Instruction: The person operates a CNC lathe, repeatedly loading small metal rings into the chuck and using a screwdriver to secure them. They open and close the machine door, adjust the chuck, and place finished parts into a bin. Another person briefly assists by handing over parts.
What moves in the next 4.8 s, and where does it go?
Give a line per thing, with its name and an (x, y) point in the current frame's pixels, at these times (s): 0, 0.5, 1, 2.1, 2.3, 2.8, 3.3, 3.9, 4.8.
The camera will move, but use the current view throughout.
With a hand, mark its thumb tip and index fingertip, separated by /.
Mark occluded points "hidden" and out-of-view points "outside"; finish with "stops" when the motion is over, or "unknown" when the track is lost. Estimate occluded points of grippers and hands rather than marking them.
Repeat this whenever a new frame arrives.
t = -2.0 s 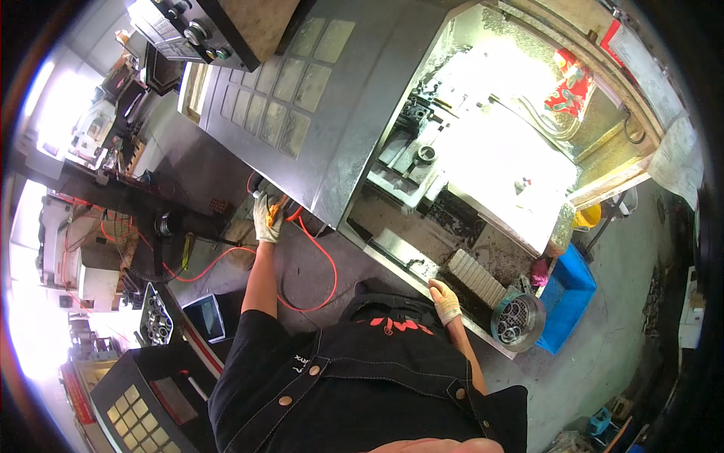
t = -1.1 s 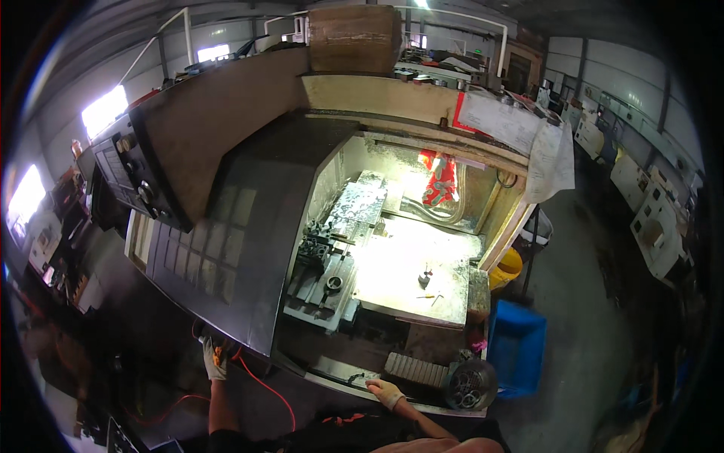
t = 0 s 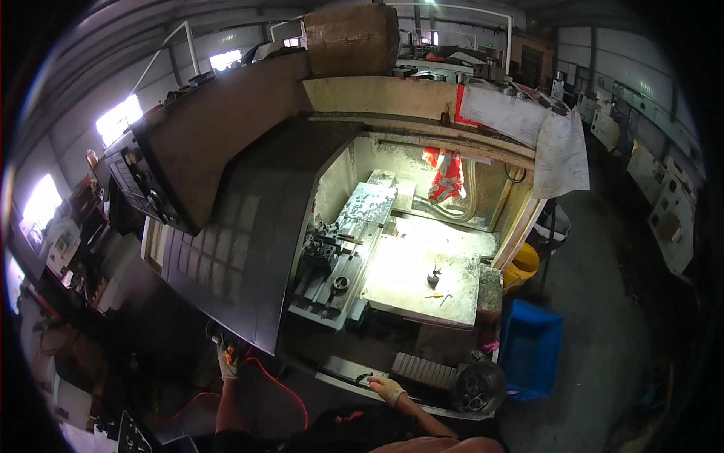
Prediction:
orange air blow gun: (230, 354) (236, 359) (235, 360) (239, 360) (239, 362) (232, 357) (224, 351) (212, 367) (313, 340)
red air hose: (303, 410) (308, 405) (313, 412) (306, 408) (301, 407) (296, 408) (296, 410) (280, 404) (222, 412)
gray sliding lathe door with grid window: (251, 240) (251, 240) (251, 240) (251, 240) (251, 240) (251, 240) (239, 263) (221, 258) (221, 258)
small metal ring: (340, 283) (340, 283) (340, 283) (347, 288) (340, 290) (344, 294) (353, 320) (364, 366) (345, 381)
left hand: (238, 348)/(230, 338) (245, 354)/(237, 344) (245, 357)/(241, 350) (249, 356)/(243, 348) (247, 360)/(241, 352) (240, 356)/(222, 341) (234, 349)/(215, 332) (223, 359)/(219, 351) (311, 349)/(308, 346)
right hand: (371, 385)/(369, 379) (375, 390)/(374, 385) (376, 393)/(374, 388) (341, 286)/(346, 273) (339, 297)/(340, 285) (354, 284)/(344, 287) (367, 317)/(362, 318) (366, 374)/(367, 360) (356, 373)/(349, 378)

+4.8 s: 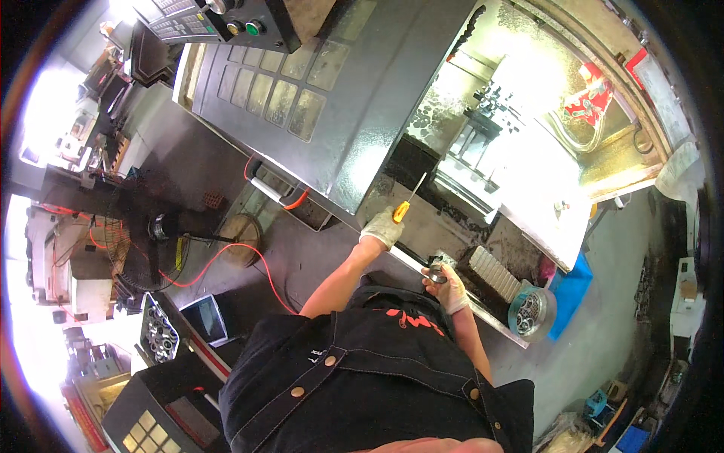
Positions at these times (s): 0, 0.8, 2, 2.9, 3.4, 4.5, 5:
orange air blow gun: (402, 211) (395, 176) (392, 147) (402, 123) (404, 125) (351, 226) (327, 253)
red air hose: (275, 292) (260, 283) (285, 225) (276, 207) stops
small metal ring: (438, 273) (422, 225) (452, 94) (433, 110) (434, 102) (434, 85) (428, 82)
small metal ring: (431, 76) (431, 76) (433, 89) (427, 118) (430, 114) (435, 103) (435, 99)
left hand: (400, 222)/(393, 215) (395, 187)/(386, 182) (392, 154)/(384, 151) (401, 132)/(391, 130) (402, 135)/(394, 133) (361, 228)/(358, 218) (340, 256)/(346, 239)
right hand: (446, 265)/(434, 266) (434, 224)/(424, 220) (439, 92)/(446, 90) (439, 99)/(437, 100) (442, 95)/(439, 97) (430, 94)/(440, 78) (431, 94)/(439, 76)

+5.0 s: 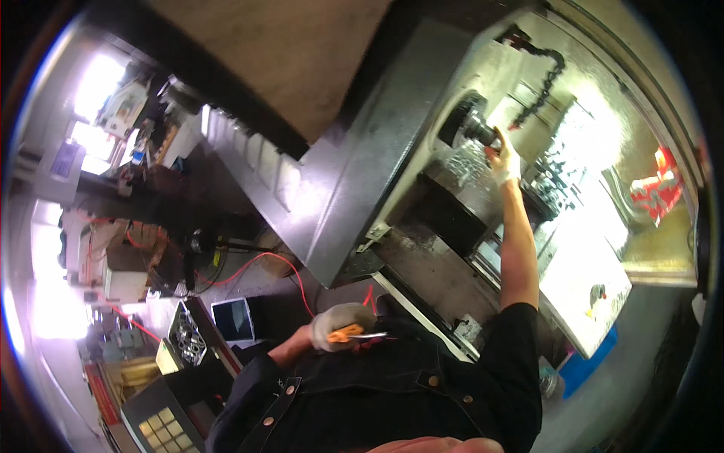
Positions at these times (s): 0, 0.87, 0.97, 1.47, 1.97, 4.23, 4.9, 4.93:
orange air blow gun: (345, 333) (239, 180) (244, 176) (247, 185) (266, 172) (369, 301) (384, 323) (385, 320)
red air hose: (300, 283) (308, 306) (328, 295) (340, 297) (321, 329) (353, 379) (394, 374) (389, 374)
gray sliding lathe door with grid window: (339, 170) (339, 170) (339, 170) (339, 170) (339, 170) (447, 182) (461, 240) (457, 245)
small metal ring: (492, 153) (483, 155) (490, 158) (486, 161) hidden (539, 388) hidden hidden
left hand: (357, 337)/(365, 322) (245, 168)/(250, 144) (245, 166)/(253, 140) (251, 181)/(260, 153) (271, 171)/(271, 146) (378, 300)/(375, 287) (392, 317)/(387, 315) (393, 315)/(386, 315)
right hand: (488, 148)/(499, 127) (484, 133)/(486, 130) (488, 142)/(501, 126) (486, 145)/(497, 128) (478, 171)/(490, 160) (549, 384)/(548, 380) (490, 408)/(490, 399) (486, 407)/(486, 398)

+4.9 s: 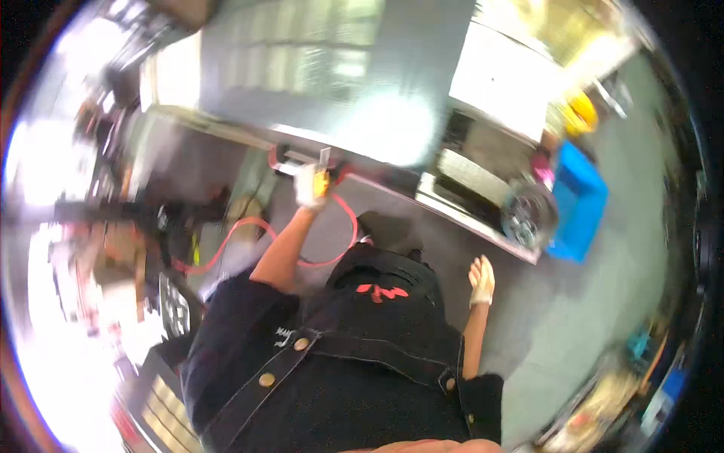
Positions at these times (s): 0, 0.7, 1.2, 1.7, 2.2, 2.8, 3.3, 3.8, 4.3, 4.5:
orange air blow gun: (321, 181) (346, 177) (265, 229) (230, 332) (237, 351) (279, 364) (305, 396) (264, 374) (229, 399) (228, 413)
red air hose: (351, 243) (254, 287) (235, 303) (212, 305) (206, 309) (220, 328) (230, 354) (238, 370) (203, 358) (239, 379)
gray sliding lathe door with grid window: (339, 74) (185, 140) (157, 374) stops
gray sliding lathe door with grid window: hidden (187, 409) (187, 409) (187, 409) (187, 409) (187, 409) (205, 414) (236, 450) outside outside
small metal ring: hidden hidden hidden hidden (180, 309) (168, 317) (184, 344) (203, 370) (228, 399) (227, 398)
left hand: (326, 173)/(320, 177) (352, 179)/(346, 169) (271, 229)/(264, 220) (228, 324)/(223, 327) (234, 346)/(231, 351) (274, 359)/(275, 369) (295, 390)/(297, 400) (257, 367)/(255, 375) (224, 394)/(229, 398) (225, 408)/(232, 410)
right hand: (485, 263)/(482, 257) (410, 221)/(408, 223) (360, 213)/(360, 212) (252, 234)/(254, 234) (181, 303)/(178, 303) (165, 318)/(167, 319) (173, 337)/(177, 345) (212, 384)/(217, 386) (223, 401)/(233, 402) (222, 400)/(232, 401)

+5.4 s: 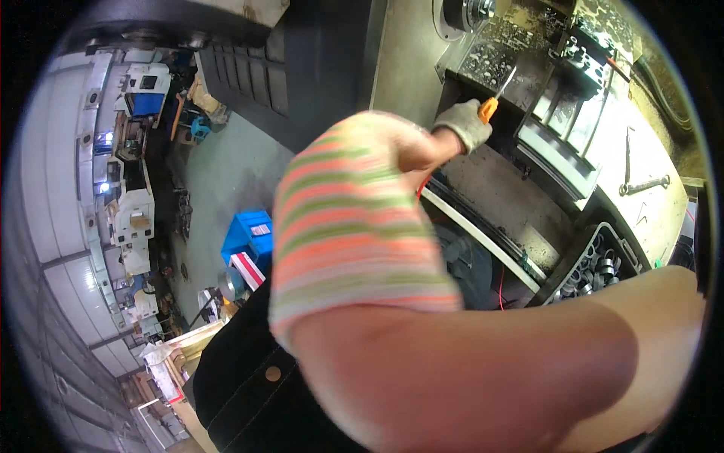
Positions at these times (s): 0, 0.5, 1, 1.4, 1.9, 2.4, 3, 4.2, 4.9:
orange air blow gun: (488, 110) (490, 103) (492, 96) (460, 116) (461, 97) (465, 99) (469, 98) (445, 178) (263, 243)
red air hose: (501, 289) (422, 209) (425, 213) (407, 225) (411, 217) (413, 216) (416, 213) hidden (363, 228)
small metal ring: (489, 108) (476, 69) (556, 60) (511, 9) (515, 7) (509, 35) (504, 42) (490, 15) (488, 15)
small metal ring: (485, 6) (485, 6) (485, 6) (491, 8) (495, 13) (500, 34) (505, 59) hidden hidden
left hand: (483, 123)/(475, 114) (504, 110)/(502, 121) (493, 111)/(483, 101) (461, 129)/(451, 121) (460, 109)/(449, 103) (466, 112)/(457, 104) (470, 111)/(460, 104) (453, 183)/(448, 170) (302, 234)/(304, 226)
right hand: (370, 228)/(371, 193) (480, 95)/(479, 103) (540, 56)/(534, 54) (487, 19)/(504, 12) (494, 21)/(506, 11) (510, 24)/(503, 29) (507, 38)/(504, 38) (492, 20)/(502, 10) (495, 18)/(501, 11)

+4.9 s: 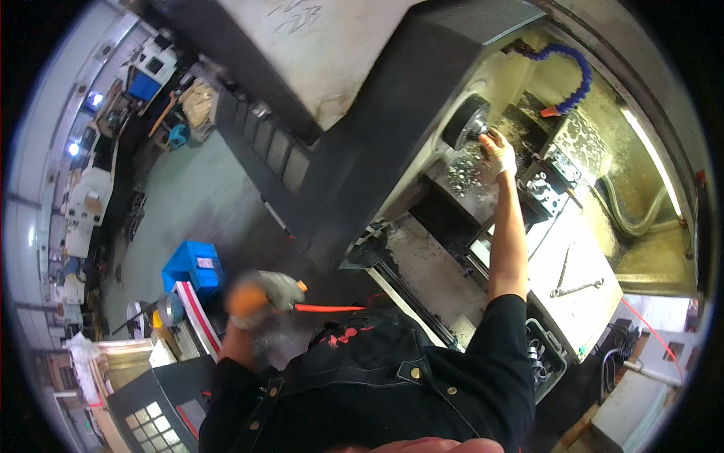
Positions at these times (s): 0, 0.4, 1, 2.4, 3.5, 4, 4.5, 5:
orange air blow gun: (247, 299) (253, 200) (225, 189) (302, 148) (327, 254) (329, 333) (328, 346) (313, 402)
red air hose: (334, 308) (276, 236) hidden (267, 287) hidden (339, 385) (345, 399) (336, 429)
gray sliding lathe door with grid window: (322, 170) (322, 170) (322, 170) (322, 170) (309, 149) (413, 203) (460, 259) (460, 259)
small metal ring: hidden hidden hidden (497, 156) hidden hidden (378, 432) outside
left hand: (282, 301)/(285, 294) (272, 213)/(272, 169) (250, 200)/(250, 182) (303, 160)/(301, 139) (331, 262)/(331, 237) (327, 339)/(344, 337) (318, 350)/(332, 361) (308, 397)/(316, 403)
right hand: (486, 137)/(493, 130) (488, 138)/(498, 126) (490, 140)/(500, 131) (497, 135)/(503, 129) (374, 277)/(384, 268) (446, 368)/(458, 356) (406, 439)/(411, 429) outside

